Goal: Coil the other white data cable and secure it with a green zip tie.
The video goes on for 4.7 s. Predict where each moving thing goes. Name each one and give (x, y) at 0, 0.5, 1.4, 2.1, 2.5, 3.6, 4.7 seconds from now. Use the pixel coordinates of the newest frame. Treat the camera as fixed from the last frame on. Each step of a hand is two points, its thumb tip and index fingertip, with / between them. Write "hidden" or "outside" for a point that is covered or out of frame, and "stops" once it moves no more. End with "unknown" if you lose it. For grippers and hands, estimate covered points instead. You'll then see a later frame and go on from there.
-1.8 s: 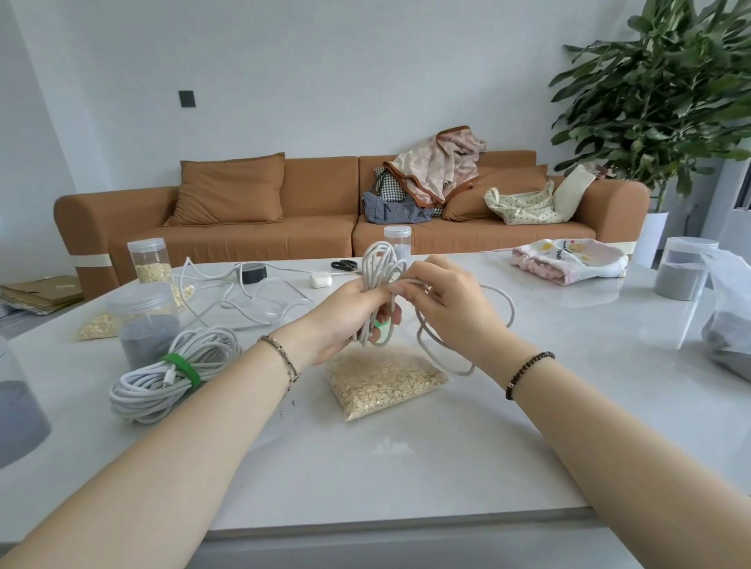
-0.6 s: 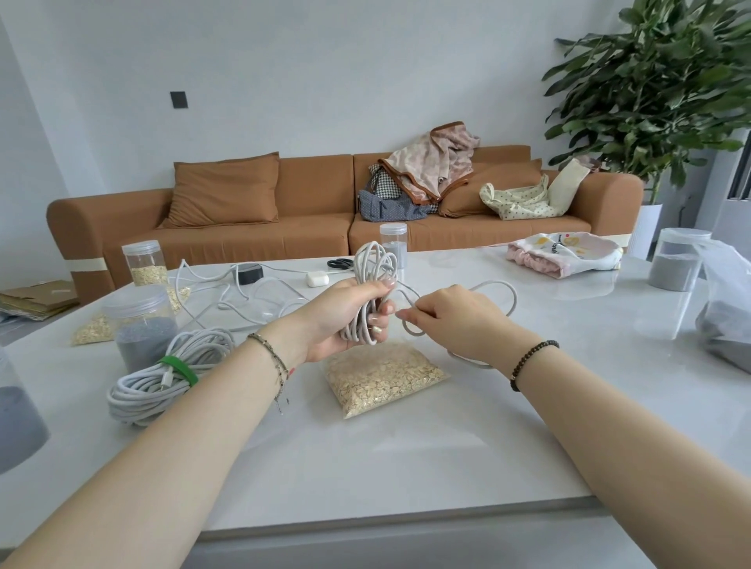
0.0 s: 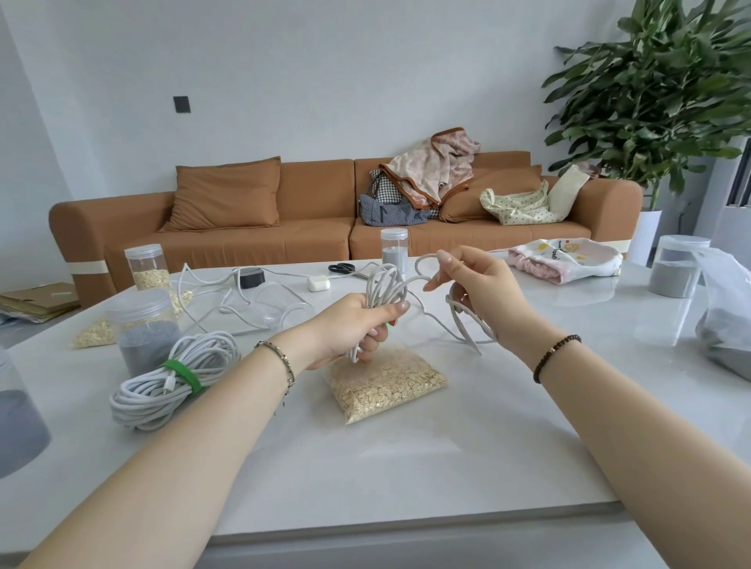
white data cable: (381, 299) (377, 290) (340, 262) (350, 260) (348, 261) (353, 269) (356, 275)
left hand: (406, 304)/(388, 321) (401, 284)/(394, 308) (354, 261)/(358, 281) (367, 250)/(373, 268) (365, 249)/(370, 272) (359, 246)/(364, 278) (370, 245)/(376, 276)
right hand: (440, 255)/(445, 279) (406, 279)/(404, 282) (382, 310)/(393, 303) (449, 304)/(431, 297) (413, 315)/(389, 283) (423, 311)/(409, 305) (397, 306)/(404, 322)

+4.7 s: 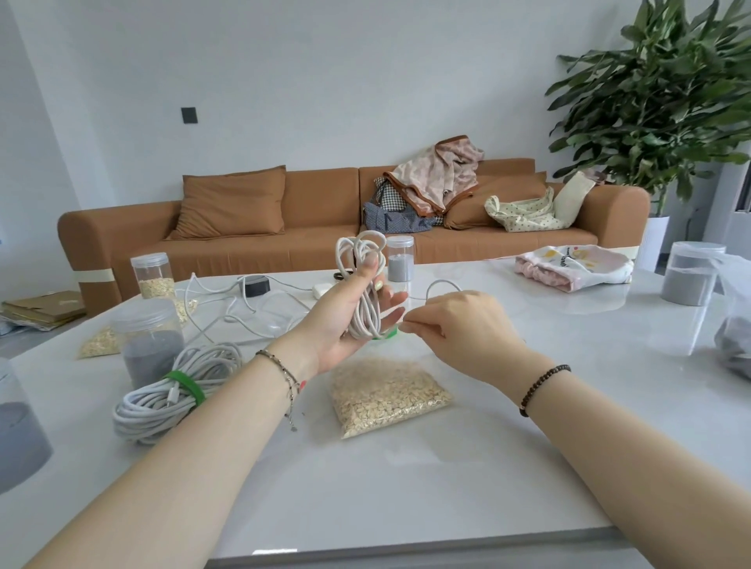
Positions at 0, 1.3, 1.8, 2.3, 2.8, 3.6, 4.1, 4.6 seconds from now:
white data cable: (364, 285) (318, 267) (378, 314) (406, 324) (342, 268) (377, 282) (318, 268) (314, 276)
left hand: (378, 254)/(384, 286) (330, 247)/(336, 278) (396, 283)/(390, 327) (437, 328)/(411, 349) (363, 256)/(368, 283) (408, 276)/(418, 288) (341, 255)/(348, 277) (339, 263)/(339, 275)
right hand: (405, 317)/(412, 332) (428, 286)/(433, 302) (438, 272)/(438, 290) (427, 283)/(432, 316) (421, 293)/(427, 324) (405, 304)/(421, 322) (386, 319)/(400, 336) (379, 343)/(370, 356)

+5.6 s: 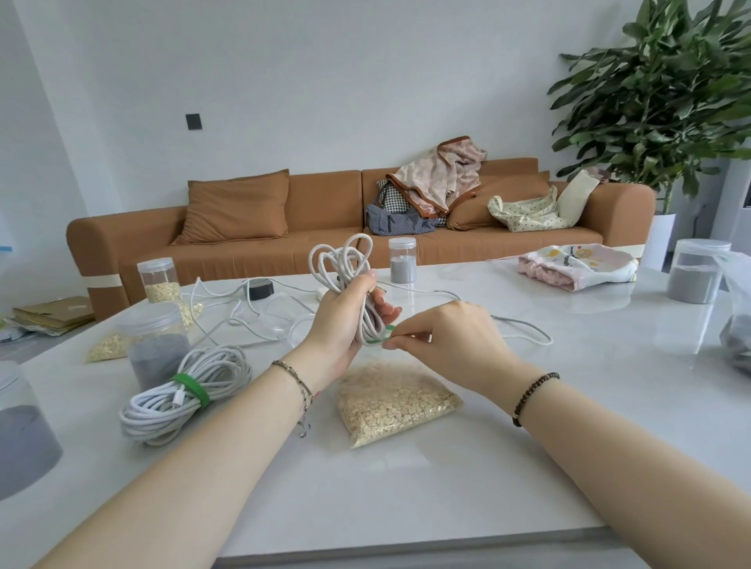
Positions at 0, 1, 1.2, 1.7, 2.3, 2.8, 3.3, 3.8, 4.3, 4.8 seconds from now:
white data cable: (350, 279) (362, 293) (356, 296) (390, 317) (406, 323) (362, 277) (361, 272) (323, 262) (297, 270) (351, 285)
left hand: (375, 276)/(381, 298) (386, 304)/(383, 309) (377, 309)/(371, 312) (431, 317)/(402, 333) (417, 347)/(406, 347) (386, 279)/(380, 295) (387, 264)/(403, 273) (347, 250)/(358, 272) (325, 256)/(338, 282) (372, 257)/(381, 273)
right hand: (385, 336)/(388, 340) (410, 307)/(418, 314) (419, 298)/(429, 306) (423, 286)/(458, 288) (437, 274)/(440, 287) (439, 274)/(447, 299) (431, 297)/(415, 304) (406, 305)/(412, 318) (389, 315)/(385, 328) (380, 338)/(404, 362)

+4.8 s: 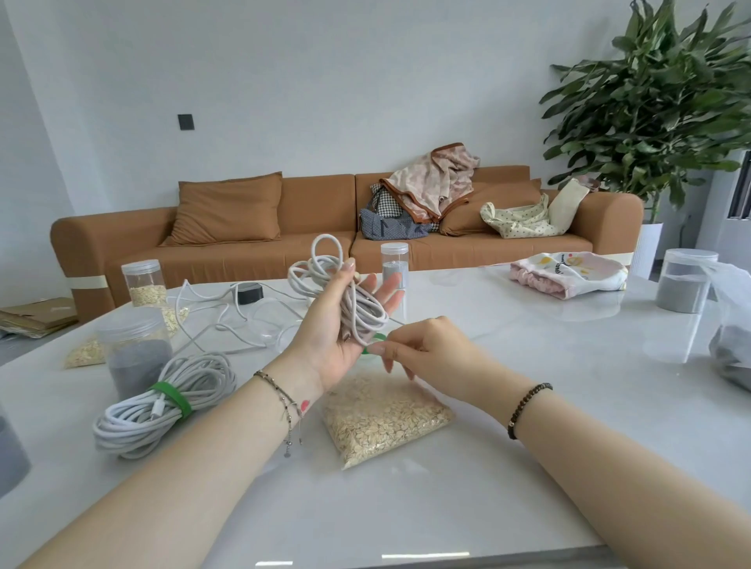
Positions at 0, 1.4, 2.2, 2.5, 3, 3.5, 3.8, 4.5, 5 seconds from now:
white data cable: (340, 291) (325, 292) (359, 313) (354, 307) (346, 294) (376, 321) (386, 337) (355, 298) (342, 290)
left hand: (362, 262)/(371, 279) (349, 275)/(353, 289) (388, 315)/(396, 324) (379, 301)/(384, 305) (374, 281)/(369, 290) (405, 346)/(393, 336) (407, 370)/(422, 368) (382, 321)/(401, 298) (374, 299)/(390, 281)
right hand: (369, 345)/(393, 370) (403, 318)/(403, 321) (404, 312)/(407, 310) (417, 288)/(422, 304) (426, 277)/(420, 293) (422, 281)/(423, 291) (410, 290)/(433, 297) (435, 273)/(432, 291) (453, 264)/(446, 281)

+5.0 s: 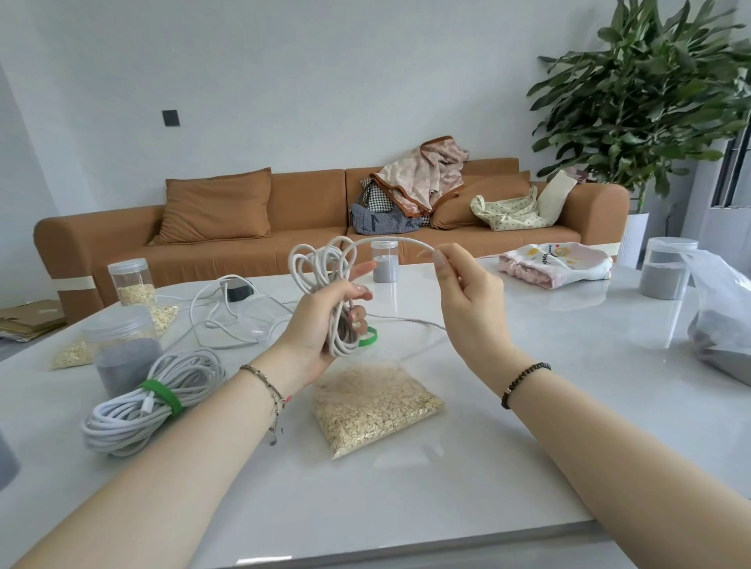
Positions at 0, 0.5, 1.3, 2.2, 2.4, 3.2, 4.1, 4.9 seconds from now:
white data cable: (330, 284) (318, 282) (333, 286) (295, 281) (262, 280) (345, 300) (346, 310) (355, 313)
left hand: (362, 293)/(377, 274) (355, 287)/(362, 274) (374, 276)/(368, 279) (327, 261)/(328, 275) (283, 250)/(291, 280) (377, 285)/(379, 296) (381, 303)/(377, 314) (390, 339)/(389, 322)
right hand: (439, 256)/(432, 273) (426, 259)/(422, 247) (380, 311)/(390, 317) (386, 307)/(381, 317) (371, 333)/(360, 340) (376, 342)/(407, 344) (393, 296)/(396, 301) (390, 298)/(407, 302)

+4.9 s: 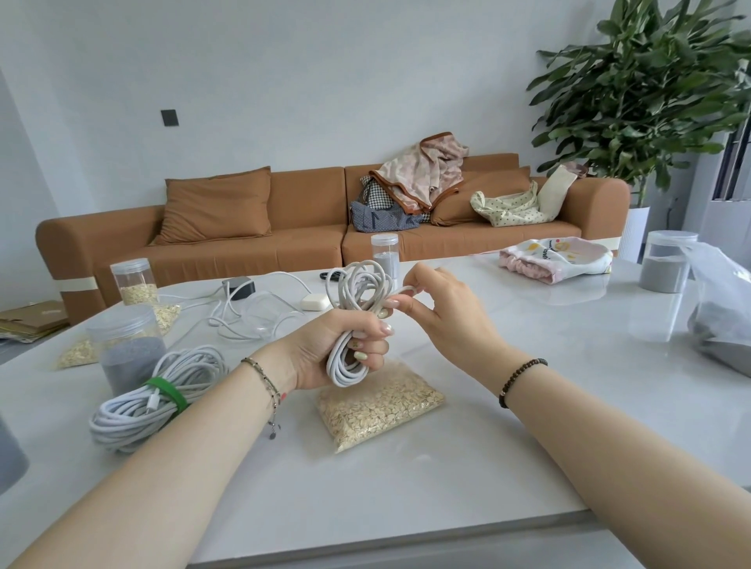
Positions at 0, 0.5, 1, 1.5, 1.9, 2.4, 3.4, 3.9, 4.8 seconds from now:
white data cable: (357, 309) (298, 270) (337, 291) (348, 292) (356, 293) (339, 283) (282, 285) (293, 275) (317, 279)
left hand: (391, 334)/(390, 317) (338, 273)/(315, 272) (380, 295)/(365, 301) (383, 271)/(372, 303) (393, 281)/(388, 305) (352, 252)/(363, 302) (310, 258)/(313, 271) (333, 246)/(321, 273) (349, 276)/(337, 285)
right hand: (391, 294)/(408, 298) (418, 271)/(418, 291) (425, 272)/(416, 281) (403, 284)/(401, 294) (393, 301)/(392, 317) (387, 298)/(388, 319) (372, 316)/(378, 342) (362, 352)/(367, 369) (371, 338)/(392, 343)

